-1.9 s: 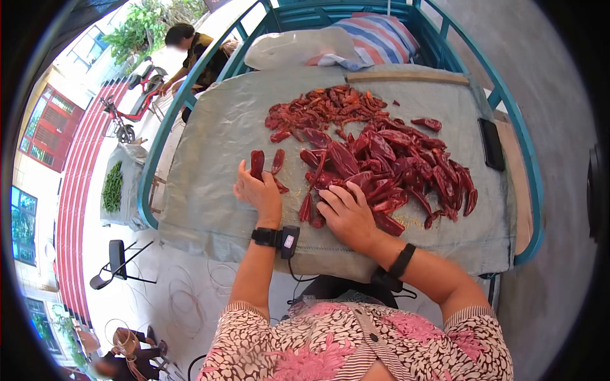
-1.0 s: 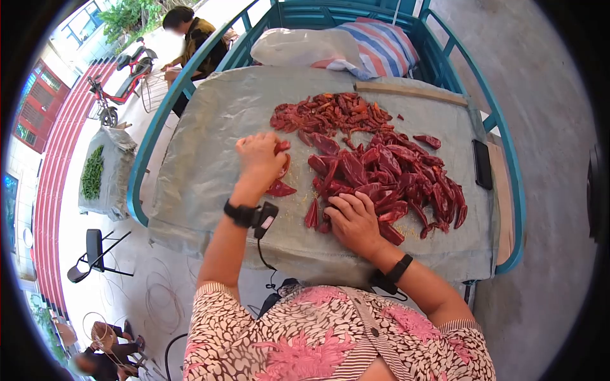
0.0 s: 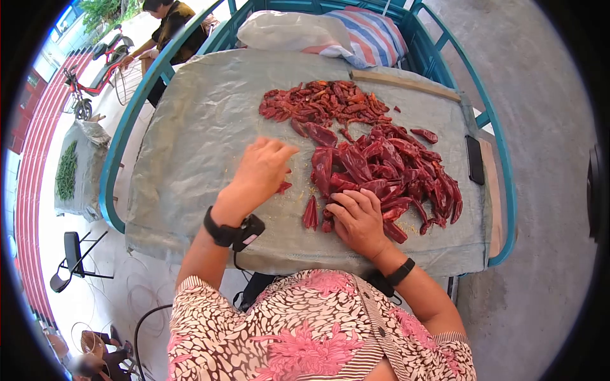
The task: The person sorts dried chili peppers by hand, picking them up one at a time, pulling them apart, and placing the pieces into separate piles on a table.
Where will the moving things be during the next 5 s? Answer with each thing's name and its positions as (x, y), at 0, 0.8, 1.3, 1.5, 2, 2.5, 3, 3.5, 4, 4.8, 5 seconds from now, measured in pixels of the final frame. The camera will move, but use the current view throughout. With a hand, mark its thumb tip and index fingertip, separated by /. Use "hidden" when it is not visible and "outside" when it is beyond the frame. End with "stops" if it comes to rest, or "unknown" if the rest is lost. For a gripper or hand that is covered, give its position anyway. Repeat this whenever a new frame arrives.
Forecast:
wide glossy dried chili: (319, 133) (319, 133) (319, 133) (319, 133) (319, 133) (327, 145) (306, 158) (276, 179) stops
pointed dark red dried chili: (322, 167) (329, 154) (323, 161) (302, 151) (302, 151) (302, 151) (302, 151) (302, 151) hidden hidden hidden
red dried chili: hidden hidden hidden hidden hidden hidden (344, 180) (343, 180) (312, 178) (309, 179) hidden
left hand: (280, 166)/(297, 149) (312, 168)/(320, 146) (317, 170)/(320, 156) (321, 181)/(326, 169) (280, 145)/(287, 136) (316, 155)/(324, 137) (276, 165)/(277, 145) (333, 178)/(335, 166) (310, 170)/(306, 150) (304, 169)/(302, 152) (332, 194)/(335, 174)
right hand: (338, 217)/(331, 207) (338, 218)/(330, 208) (351, 192)/(354, 170) (340, 188)/(344, 165) (340, 186)/(343, 175) (340, 190)/(341, 179) (347, 188)/(350, 168) (353, 188)/(359, 168) (355, 185)/(354, 173) (343, 195)/(340, 175) (343, 193)/(343, 174)

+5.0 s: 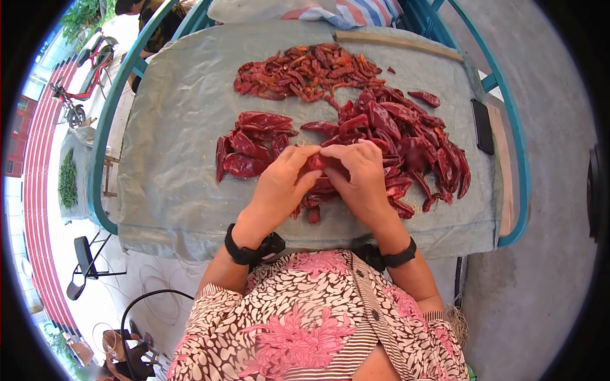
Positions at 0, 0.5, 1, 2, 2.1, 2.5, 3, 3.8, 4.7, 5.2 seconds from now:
tapered red dried chili: (315, 163) (279, 129) (279, 129) hidden hidden hidden hidden hidden hidden hidden
long crimson dried chili: hidden (319, 167) (318, 155) (282, 131) (282, 131) hidden hidden hidden hidden hidden
plump maroon dried chili: hidden hidden hidden hidden (331, 142) (331, 142) (328, 126) (286, 115) hidden hidden
short maroon dried chili: hidden hidden hidden hidden hidden hidden hidden (346, 126) (350, 122) (337, 154)
left hand: (314, 173)/(316, 150) (298, 171)/(311, 147) (301, 168)/(308, 144) (314, 146)/(333, 121) (314, 145)/(332, 123) (303, 122)/(304, 107) (319, 149)/(322, 126) (322, 137)/(332, 114) (334, 147)/(344, 129) (346, 168)/(332, 132)
right hand: (328, 170)/(325, 149) (339, 165)/(342, 138) (337, 166)/(339, 144) (343, 163)/(346, 140) (343, 163)/(345, 140) (343, 162)/(350, 135) (344, 163)/(350, 136) (342, 166)/(345, 140) (349, 160)/(365, 131) (348, 168)/(351, 145)

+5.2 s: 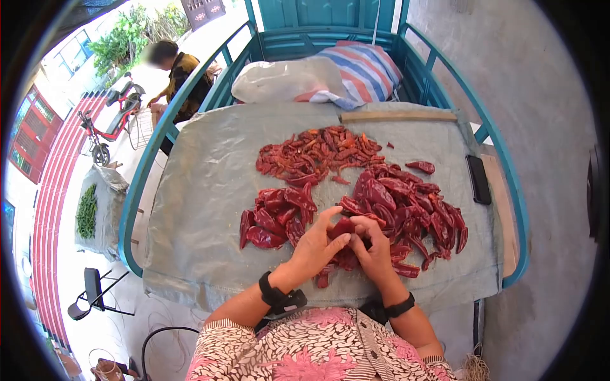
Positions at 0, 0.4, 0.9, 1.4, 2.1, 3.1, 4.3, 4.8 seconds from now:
slender red dried chili: hidden hidden hidden hidden (327, 220) (312, 207) (317, 212) hidden
broad wrinkled dried chili: hidden hidden hidden hidden hidden hidden (337, 240) (304, 209)
left hand: (348, 238)/(337, 209) (334, 235)/(337, 222) (306, 236)/(309, 212) (318, 243)/(321, 232) (318, 230)/(314, 216) (304, 222)/(297, 203) (327, 249)/(334, 229) (297, 218)/(291, 198)
right hand: (351, 238)/(353, 219) (348, 238)/(355, 212) (345, 241)/(347, 224) (359, 217)/(364, 204) (345, 223)/(346, 214) (343, 242)/(351, 231) (356, 249)/(350, 234) (346, 246)/(339, 233)

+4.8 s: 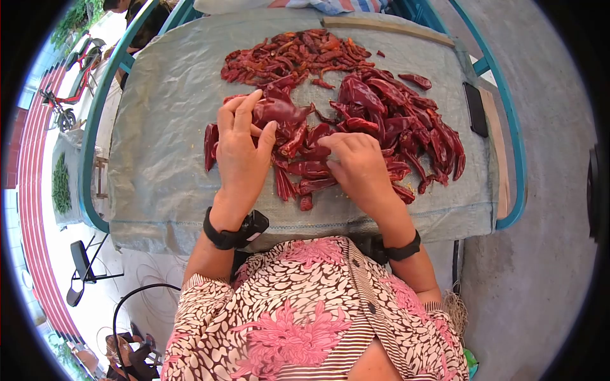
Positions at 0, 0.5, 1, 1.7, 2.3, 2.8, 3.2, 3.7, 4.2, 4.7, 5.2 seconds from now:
thin red dried chili: (313, 152) (318, 148) (302, 139) (294, 140) (294, 140) (294, 140) hidden hidden hidden hidden hidden
pointed crimson dried chili: hidden hidden hidden hidden (365, 159) (364, 166) (314, 166) (317, 167) stops
smooth red dried chili: hidden hidden hidden hidden hidden hidden (359, 158) (355, 151) (320, 142) hidden hidden
dark red dried chili: hidden hidden hidden hidden hidden hidden hidden hidden (371, 180) (350, 165) (317, 141)
left hand: (271, 123)/(263, 98) (305, 158)/(312, 137) (294, 143)/(294, 122) (261, 129)/(254, 108) (267, 138)/(266, 119) (341, 180)/(352, 148) (296, 147)/(296, 131) (332, 167)/(339, 143) (304, 144)/(309, 127) (341, 177)/(352, 155) (297, 133)/(302, 114)
right hand: (333, 159)/(325, 141) (325, 162)/(326, 137) (330, 164)/(322, 149) (325, 177)/(319, 165) (379, 177)/(377, 156) (371, 179)/(370, 159) (374, 167)/(372, 149) (373, 159)/(371, 144) (380, 187)/(374, 170) (357, 176)/(356, 158) (376, 171)/(372, 155)

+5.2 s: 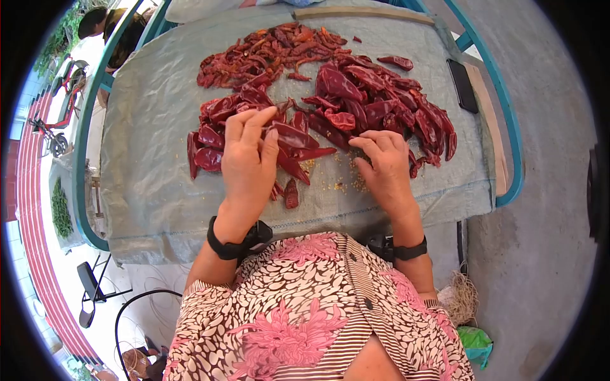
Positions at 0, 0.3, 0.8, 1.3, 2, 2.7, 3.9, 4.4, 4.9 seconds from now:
long thin dried chili: hidden hidden (383, 188) (381, 173) (335, 148) (264, 108) hidden hidden hidden
large crimson dried chili: hidden hidden hidden hidden hidden hidden (318, 134) (312, 142) (294, 116)
left hand: (272, 131)/(275, 110) (298, 147)/(303, 130) (291, 141)/(295, 127) (304, 150)/(314, 135) (312, 157)/(315, 141) (261, 128)/(262, 115) (302, 137)/(298, 109) (286, 130)/(281, 120) (280, 131)/(279, 106)
right hand: (362, 159)/(355, 143) (365, 149)/(363, 137) (389, 156)/(390, 139) (387, 185)/(390, 163) (353, 162)/(353, 151) (346, 139)/(343, 115) (335, 146)/(334, 125) (340, 145)/(339, 133) (339, 112)/(334, 86)

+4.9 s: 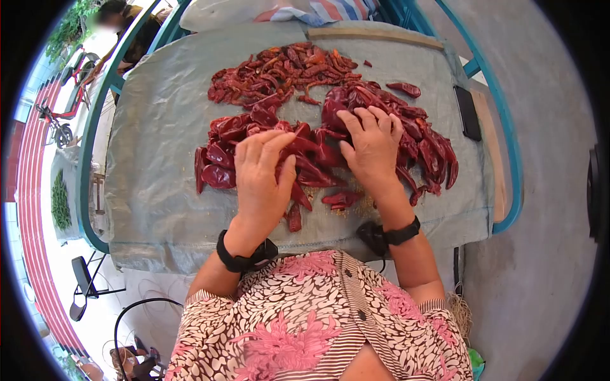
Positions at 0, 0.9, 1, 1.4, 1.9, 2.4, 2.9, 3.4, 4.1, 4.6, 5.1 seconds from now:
large flat maroon dried chili: (335, 112) (314, 144) (306, 138) (275, 128) hidden hidden hidden hidden hidden hidden hidden
long maroon dried chili: hidden hidden hidden hidden (327, 150) (288, 130) hidden hidden hidden hidden hidden
long twisted dried chili: hidden hidden hidden hidden hidden hidden hidden (327, 99) (313, 131) (311, 118) hidden
stubby red dried chili: hidden hidden hidden hidden hidden hidden hidden hidden hidden (361, 116) (312, 143)
left hand: (289, 157)/(290, 134) (292, 157)/(288, 132) (282, 152)/(272, 128) (272, 147)/(260, 120) (306, 164)/(304, 127) (284, 152)/(280, 123) (297, 165)/(303, 148) (296, 165)/(304, 153) (295, 159)/(292, 140) (300, 164)/(308, 147) (309, 167)/(302, 144)
right hand: (346, 140)/(343, 114) (342, 155)/(343, 135) (351, 143)/(352, 119) (343, 130)/(336, 119) (344, 156)/(343, 135) (339, 154)/(343, 131) (327, 111)/(314, 102) (329, 107)/(328, 99) (364, 133)/(366, 109) (366, 126)/(369, 114) (364, 153)/(369, 137)

